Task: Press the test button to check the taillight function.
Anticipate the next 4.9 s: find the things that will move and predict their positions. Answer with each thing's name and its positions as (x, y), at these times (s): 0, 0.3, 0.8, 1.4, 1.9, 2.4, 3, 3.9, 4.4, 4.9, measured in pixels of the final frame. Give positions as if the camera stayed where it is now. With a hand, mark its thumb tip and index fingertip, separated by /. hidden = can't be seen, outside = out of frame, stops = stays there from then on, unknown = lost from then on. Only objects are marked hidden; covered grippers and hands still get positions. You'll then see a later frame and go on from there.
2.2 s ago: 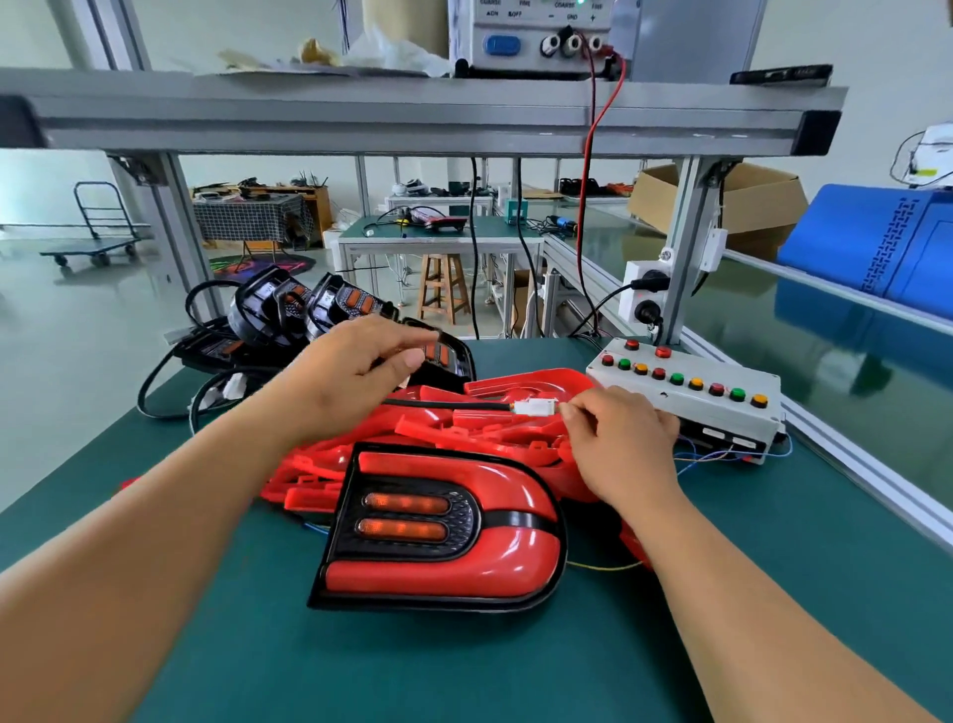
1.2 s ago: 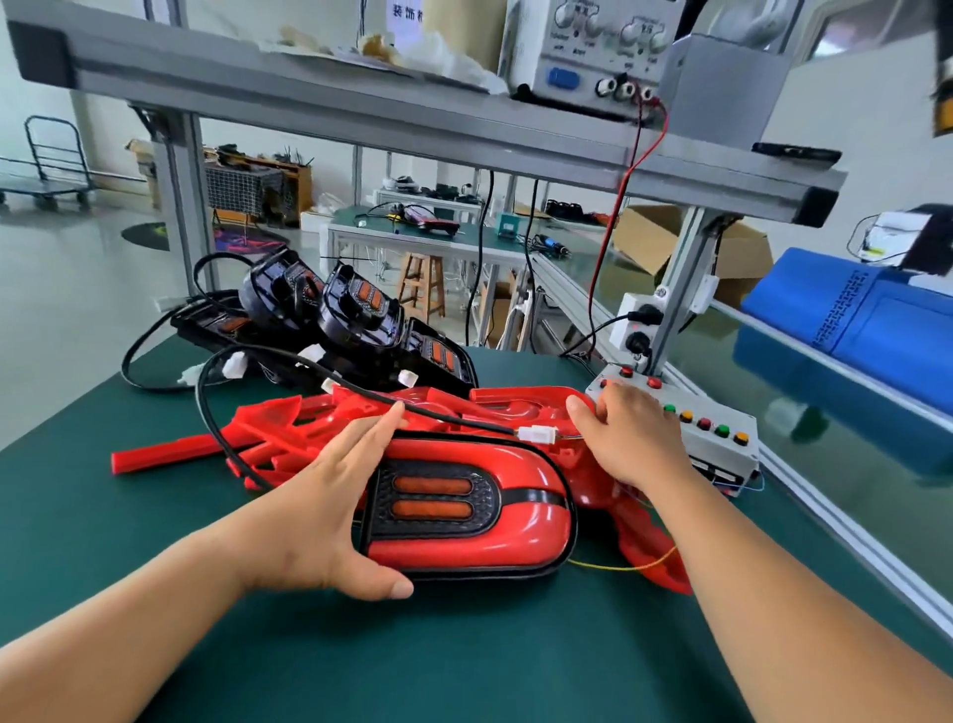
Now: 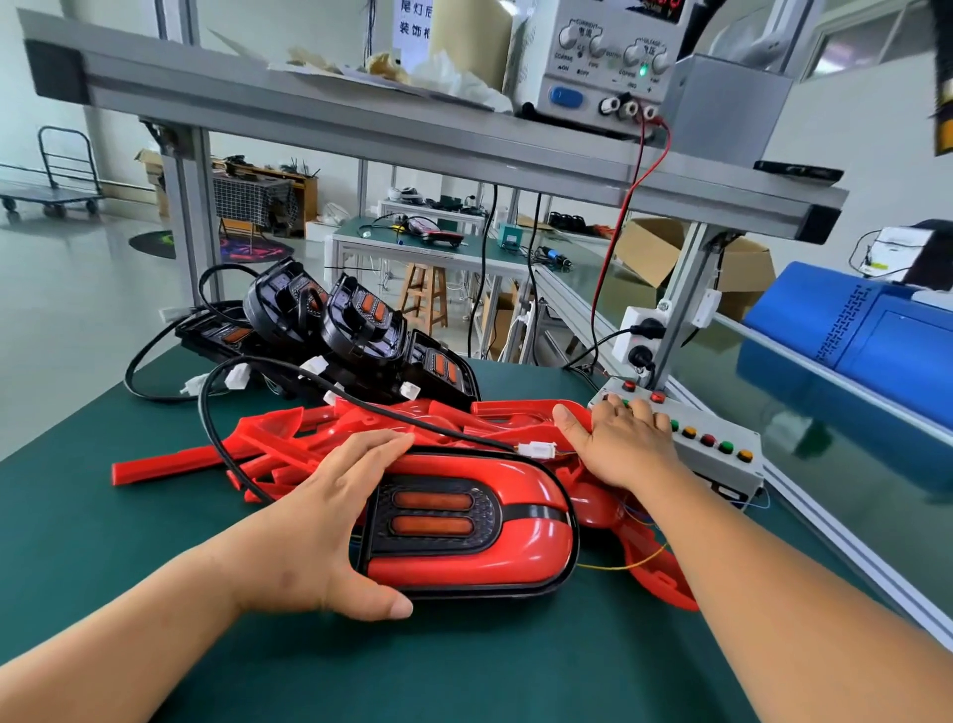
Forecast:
right hand: (557, 407)/(599, 398) (561, 410)/(599, 399) (557, 413)/(594, 403) (565, 407)/(602, 409) (612, 431)/(661, 421) (611, 437)/(662, 426) (609, 439)/(661, 425) (584, 437)/(627, 418) (583, 439)/(624, 427) (583, 436)/(625, 430)

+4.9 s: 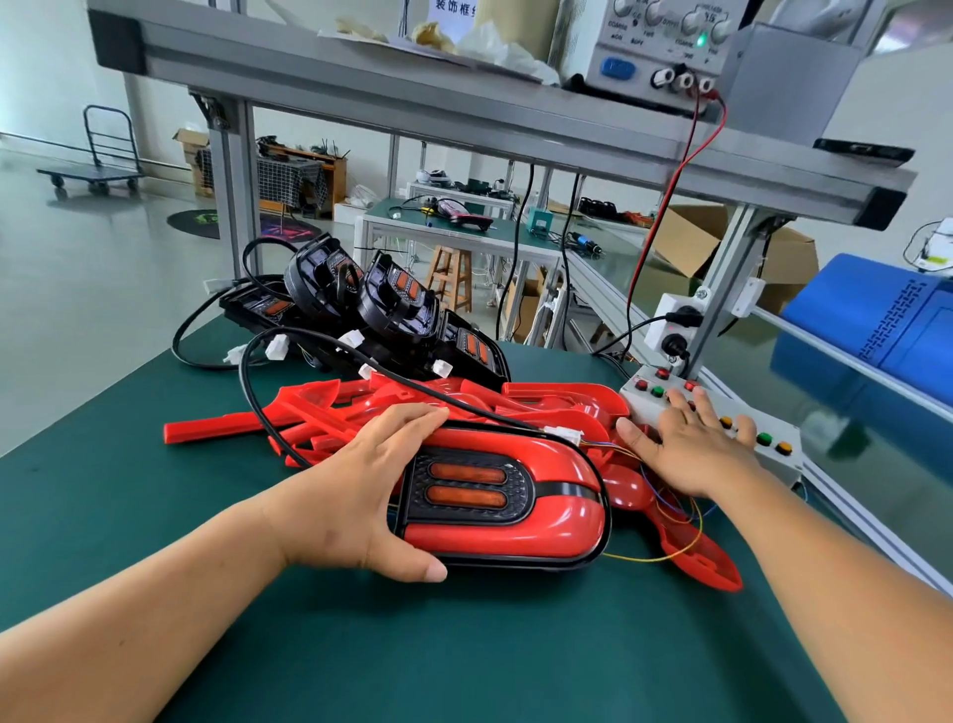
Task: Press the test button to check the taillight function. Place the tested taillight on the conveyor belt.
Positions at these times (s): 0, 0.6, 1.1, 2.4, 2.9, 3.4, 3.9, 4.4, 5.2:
red and black taillight with cable: (499, 496) (499, 496) (499, 497) (496, 510) (496, 510) (496, 510) (499, 507) (501, 507) (552, 402)
white test connector with colored wires: (578, 437) (578, 437) (578, 437) (576, 406) (574, 391) (604, 416) hidden hidden hidden
left hand: (448, 576)/(452, 398) (449, 580)/(455, 395) (448, 582)/(453, 393) (570, 402)/(561, 409) (566, 387)/(539, 392) (508, 357)/(481, 366) (499, 345)/(497, 352) (488, 234)/(487, 226) (351, 313)/(343, 299)
right hand: (616, 420)/(658, 417) (594, 406)/(630, 383) (593, 409)/(631, 381) (576, 399)/(590, 415) (580, 390)/(601, 415) (621, 414)/(628, 439) (504, 463)/(544, 464) (495, 461)/(517, 435) (594, 369)/(557, 389)

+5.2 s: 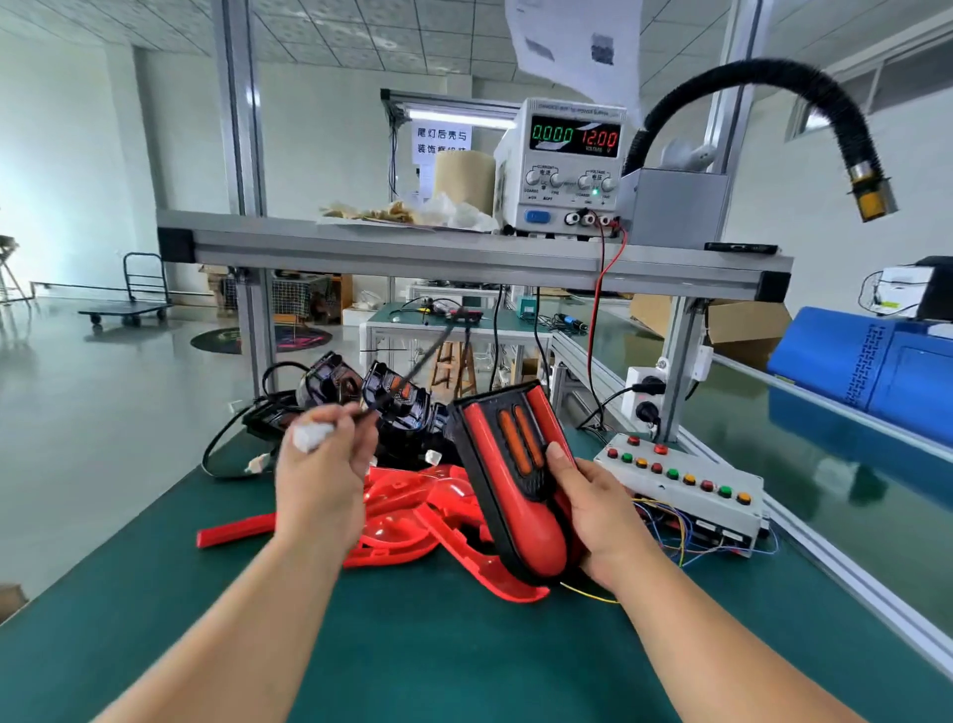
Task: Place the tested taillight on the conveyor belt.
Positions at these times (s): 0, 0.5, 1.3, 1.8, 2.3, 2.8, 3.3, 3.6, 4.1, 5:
red and black taillight with cable: (517, 477) (484, 466) (446, 434) (450, 403) (510, 454) (546, 459) (662, 480) (870, 502) outside (859, 383)
left hand: (347, 422)/(340, 412) (488, 550)/(486, 491) (427, 438)/(453, 438) (424, 409)/(458, 401) (497, 453)/(516, 458) (535, 455)/(527, 444) (623, 428)/(608, 408) (782, 454)/(795, 435) (865, 407)/(881, 403) (806, 355)/(815, 335)
right hand: (543, 446)/(520, 466) (507, 439)/(484, 470) (525, 466)/(544, 383) (529, 438)/(505, 453) (565, 430)/(564, 413) (624, 405)/(572, 418) (734, 480)/(688, 457) (950, 531)/(949, 517) outside (900, 409)/(884, 379)

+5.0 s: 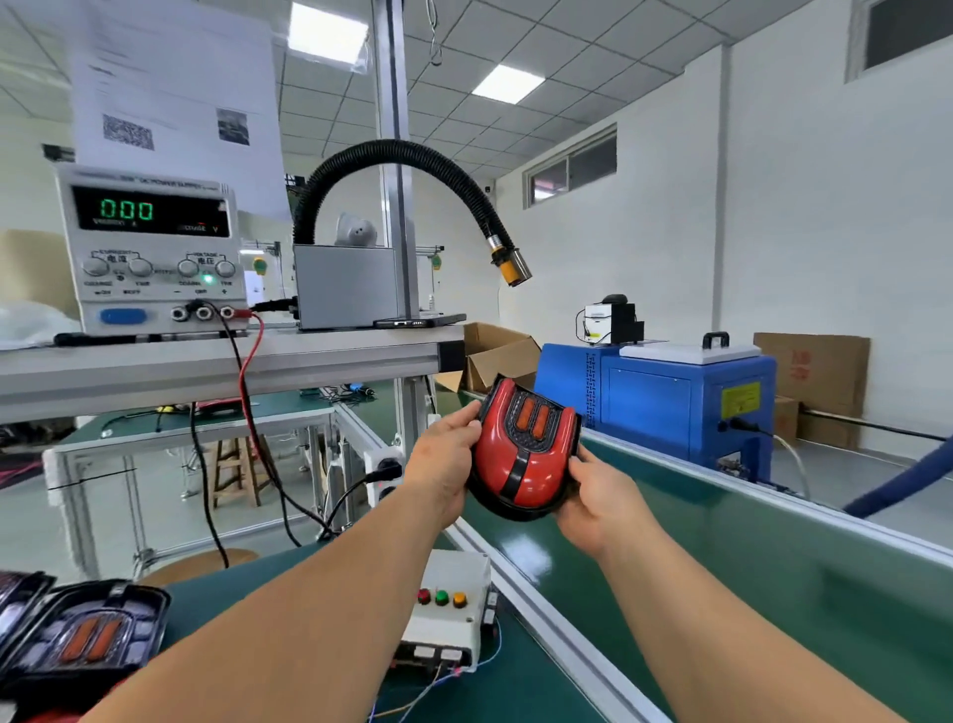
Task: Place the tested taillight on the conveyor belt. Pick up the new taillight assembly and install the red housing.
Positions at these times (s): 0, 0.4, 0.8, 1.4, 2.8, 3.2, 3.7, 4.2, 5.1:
red and black taillight with cable: (523, 449) (578, 472) (783, 606) outside hidden hidden hidden hidden hidden
left hand: (477, 429)/(484, 404) (521, 444)/(532, 418) (699, 554)/(705, 514) outside outside (574, 609)/(582, 577) (73, 684)/(134, 673) outside outside
right hand: (562, 463)/(544, 437) (624, 491)/(602, 456) (864, 630)/(828, 577) outside unknown

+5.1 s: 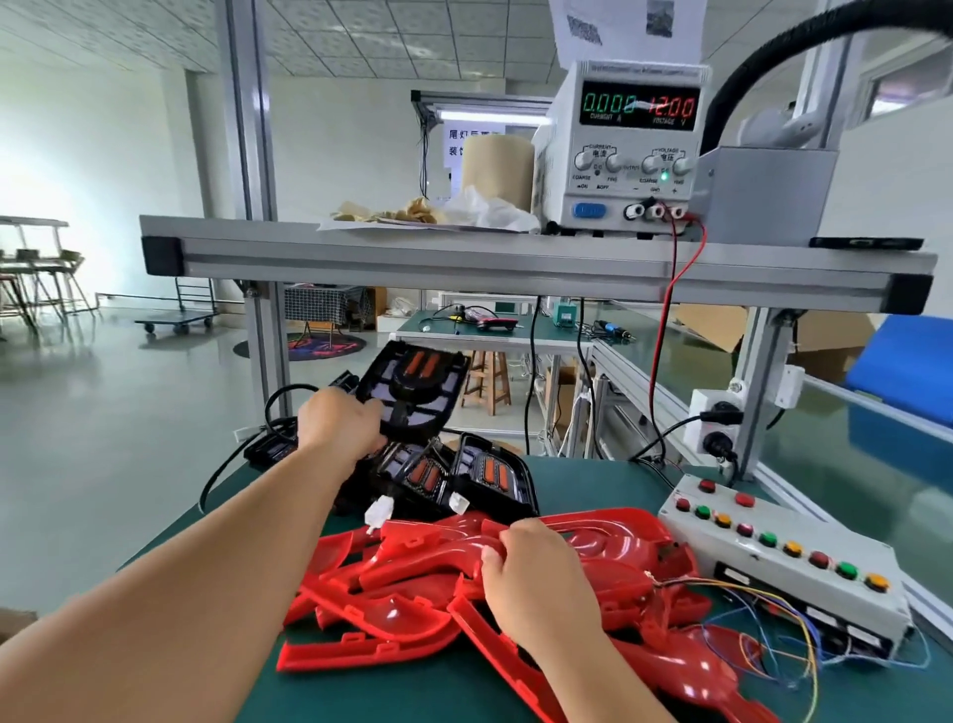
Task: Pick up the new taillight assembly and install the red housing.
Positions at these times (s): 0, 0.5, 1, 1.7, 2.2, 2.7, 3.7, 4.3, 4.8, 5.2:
black taillight assembly with exposed LED board: (412, 388) (492, 454) (499, 632) outside outside outside outside outside (517, 705) (516, 705)
curved red housing piece: (502, 659) (502, 659) (502, 659) (502, 659) (534, 667) (539, 643) outside (541, 644) (528, 623) (532, 627)
left hand: (365, 408)/(370, 432) (466, 492)/(480, 511) (365, 491)/(464, 543) (361, 595)/(307, 507) (495, 669)/(524, 627) (480, 609)/(513, 604) outside/(509, 704) (445, 583)/(480, 581) (449, 571)/(472, 571) (454, 583)/(473, 574)
right hand: (487, 529)/(496, 540) (570, 451)/(533, 499) (593, 549)/(537, 578) (606, 686)/outside (613, 711)/outside (642, 672)/(626, 686) outside (606, 658)/(586, 633) (595, 639)/(576, 623) (600, 628)/(571, 603)

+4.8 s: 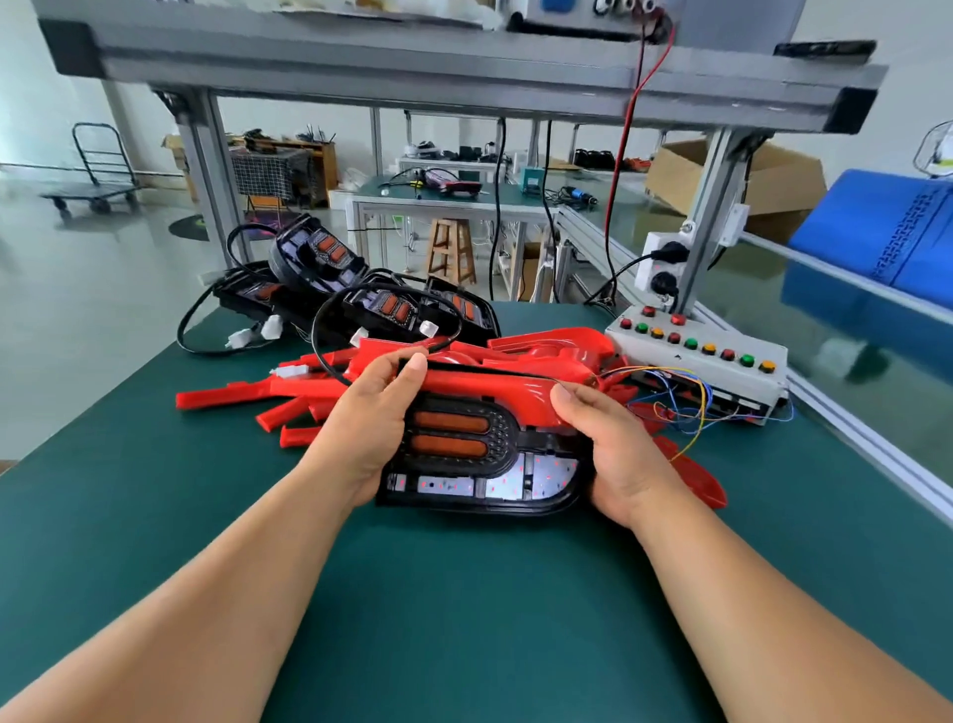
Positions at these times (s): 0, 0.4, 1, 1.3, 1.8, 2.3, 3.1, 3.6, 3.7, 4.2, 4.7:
black taillight assembly with exposed LED board: (482, 446) (482, 445) (479, 444) (485, 445) (480, 452) (483, 453) (477, 454) (481, 454) (480, 454) (464, 444) (463, 444)
left hand: (424, 354)/(444, 356) (429, 361)/(445, 358) (442, 376)/(439, 367) (444, 379)/(426, 353) (442, 381)/(444, 377) (441, 376)/(447, 378) (410, 376)/(447, 387) (404, 376)/(443, 388) (404, 374)/(444, 389) (387, 369)/(426, 379) (388, 372)/(420, 377)
right hand: (544, 396)/(530, 392) (548, 388)/(526, 379) (541, 394)/(523, 381) (545, 386)/(525, 381) (536, 405)/(518, 402) (543, 403)/(526, 396) (538, 432)/(524, 407) (539, 415)/(521, 408) (540, 415)/(523, 405) (558, 411)/(538, 421) (646, 415)/(633, 411)

